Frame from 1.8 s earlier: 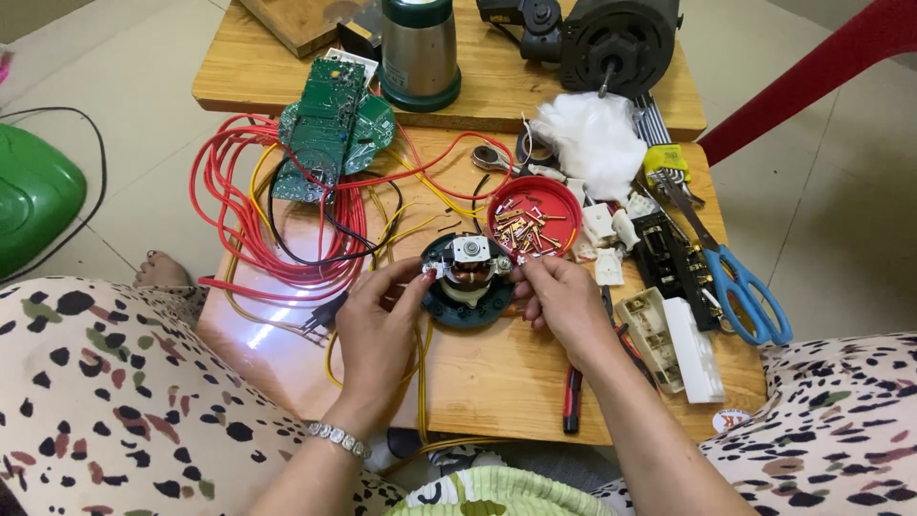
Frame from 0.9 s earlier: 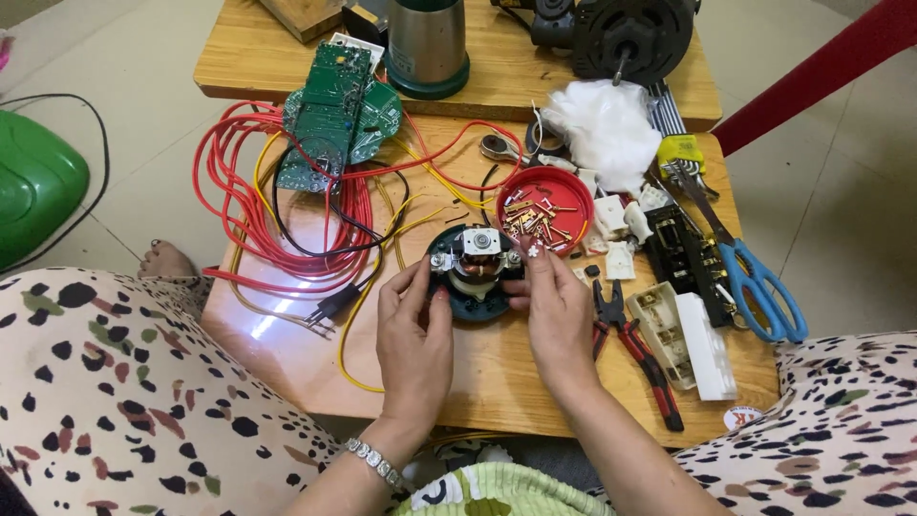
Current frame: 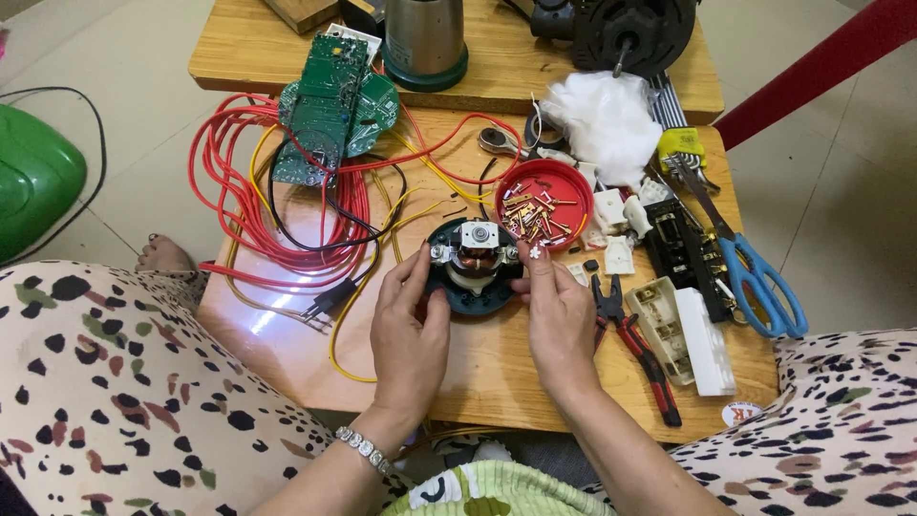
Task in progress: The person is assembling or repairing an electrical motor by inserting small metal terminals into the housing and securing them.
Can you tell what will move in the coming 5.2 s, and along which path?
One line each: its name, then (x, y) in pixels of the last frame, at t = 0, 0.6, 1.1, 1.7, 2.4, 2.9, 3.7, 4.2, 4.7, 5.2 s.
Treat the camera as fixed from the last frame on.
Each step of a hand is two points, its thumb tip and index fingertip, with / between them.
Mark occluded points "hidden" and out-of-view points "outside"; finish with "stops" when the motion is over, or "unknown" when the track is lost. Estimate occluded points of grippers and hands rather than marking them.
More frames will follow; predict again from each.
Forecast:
left hand: (441, 296)/(428, 244) (444, 296)/(431, 241) (445, 270)/(432, 237) (436, 253)/(429, 242) (433, 251)/(434, 243) (433, 250)/(434, 243) (437, 257)/(433, 246) (431, 253)/(433, 248) stops
right hand: (535, 247)/(516, 249) (525, 250)/(507, 268) (554, 250)/(518, 247) stops

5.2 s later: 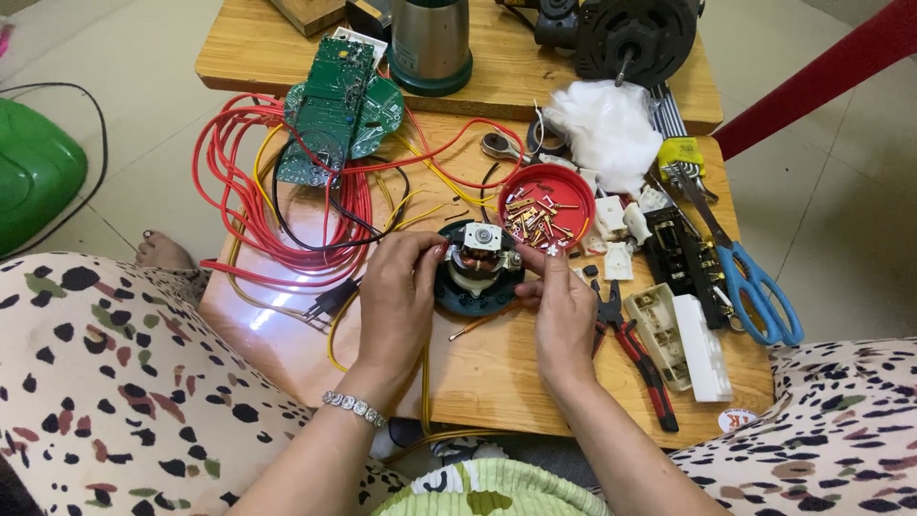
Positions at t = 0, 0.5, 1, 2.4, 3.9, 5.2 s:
left hand: (440, 246)/(445, 242) (444, 251)/(443, 242) (440, 250)/(446, 247) (445, 250)/(442, 237) (443, 266)/(441, 234) (434, 273)/(435, 231)

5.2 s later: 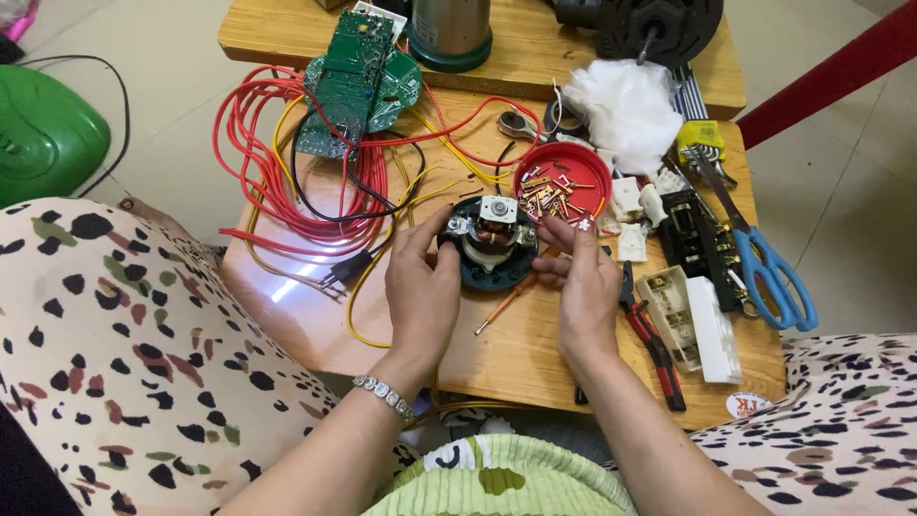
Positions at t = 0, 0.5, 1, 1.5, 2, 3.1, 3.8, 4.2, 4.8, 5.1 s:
small electric motor with dark green base: (491, 241) (495, 239) (494, 238) (492, 240) (491, 245) (482, 262) (479, 229) (486, 216) (485, 224) (485, 228)
orange tester screwdriver: (514, 292) (514, 292) (514, 292) (521, 288) (554, 313) (551, 314) (566, 320) stops
left hand: (449, 251)/(451, 208) (452, 251)/(450, 202) (451, 252)/(454, 205) (452, 252)/(456, 202) (442, 255)/(428, 203) (446, 246)/(443, 247) (443, 227)/(438, 203) (485, 238)/(449, 175) (530, 290)/(457, 174) (523, 289)/(464, 168)
right hand: (587, 220)/(548, 215) (599, 224)/(590, 213) (552, 251)/(549, 240) (543, 269)/(553, 264) (553, 279)/(571, 253) (540, 266)/(536, 234) (557, 222)/(517, 235) (540, 234)/(519, 233) (520, 253)/(514, 235) (510, 265)/(514, 236)

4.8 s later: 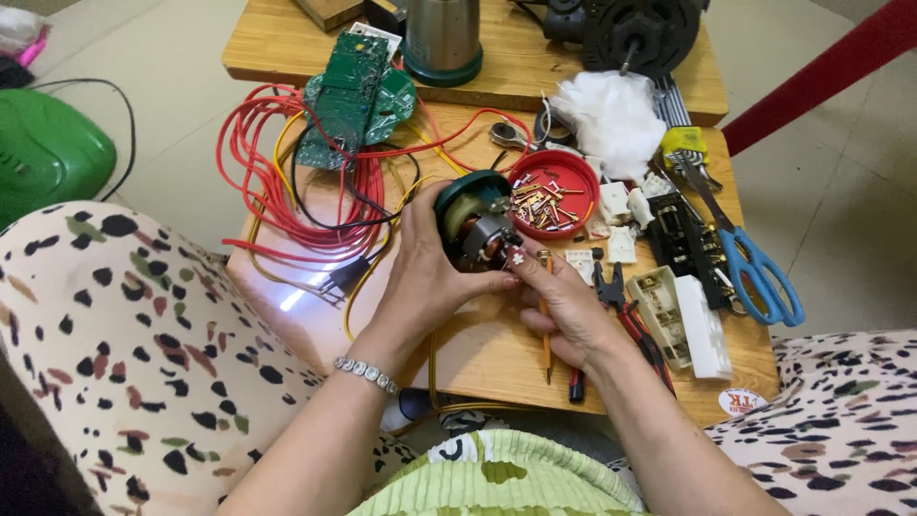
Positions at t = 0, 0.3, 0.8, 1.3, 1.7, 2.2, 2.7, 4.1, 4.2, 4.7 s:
small electric motor with dark green base: (477, 224) (477, 227) (467, 218) (457, 208) (454, 203) stops
orange tester screwdriver: (546, 315) (545, 316) (558, 308) (558, 263) (510, 221) (515, 234) (514, 234) (519, 233) (516, 236) (509, 235)
left hand: (522, 285)/(449, 176) (516, 285)/(456, 169) (504, 268)/(434, 167) (496, 252)/(424, 163) (497, 246)/(416, 156) (495, 245)/(413, 154) (496, 243)/(413, 153) (494, 249)/(423, 158) (493, 245)/(416, 155) (493, 246)/(416, 154)
right hand: (511, 250)/(506, 235) (502, 263)/(506, 236) (547, 225)/(517, 231) (618, 196)/(574, 228) (537, 247)/(526, 212) (536, 255)/(533, 234) (541, 251)/(533, 235) (547, 243)/(526, 244) (539, 245)/(523, 246) (529, 249)/(515, 243)

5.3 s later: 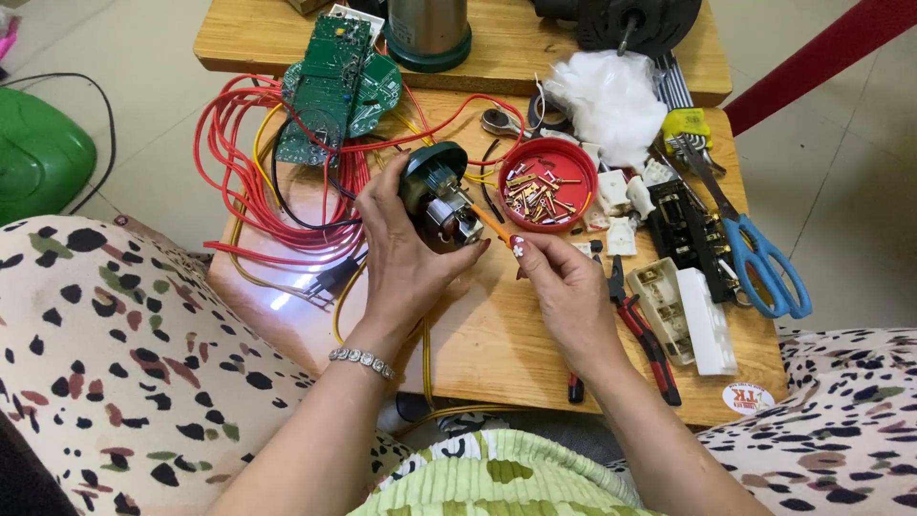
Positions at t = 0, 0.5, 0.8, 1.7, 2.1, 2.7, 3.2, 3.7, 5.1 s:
left hand: (486, 244)/(403, 151) (486, 245)/(404, 150) (486, 245)/(405, 151) (487, 245)/(409, 151) (487, 249)/(414, 152) (485, 255)/(421, 155) stops
right hand: (520, 245)/(507, 241) (520, 245)/(508, 240) (527, 244)/(511, 247) (510, 258)/(510, 246) (518, 252)/(499, 263) (505, 259)/(501, 263) (514, 256)/(497, 271) (516, 252)/(501, 270) (511, 263)/(512, 262)

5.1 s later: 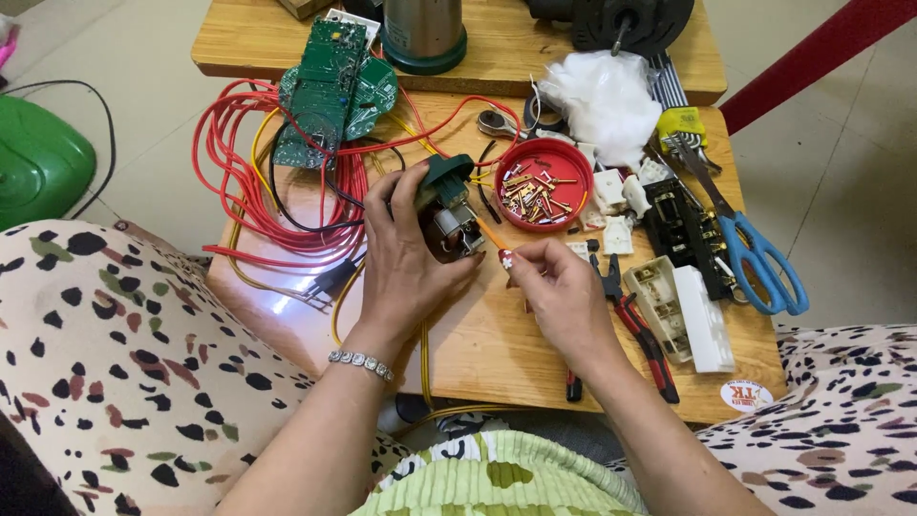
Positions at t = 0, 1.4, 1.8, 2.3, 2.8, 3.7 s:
right hand: (509, 263)/(511, 262) (507, 255)/(494, 271) (513, 259)/(504, 264) (509, 262)/(500, 272) (503, 269)/(508, 264) (515, 259)/(495, 251)

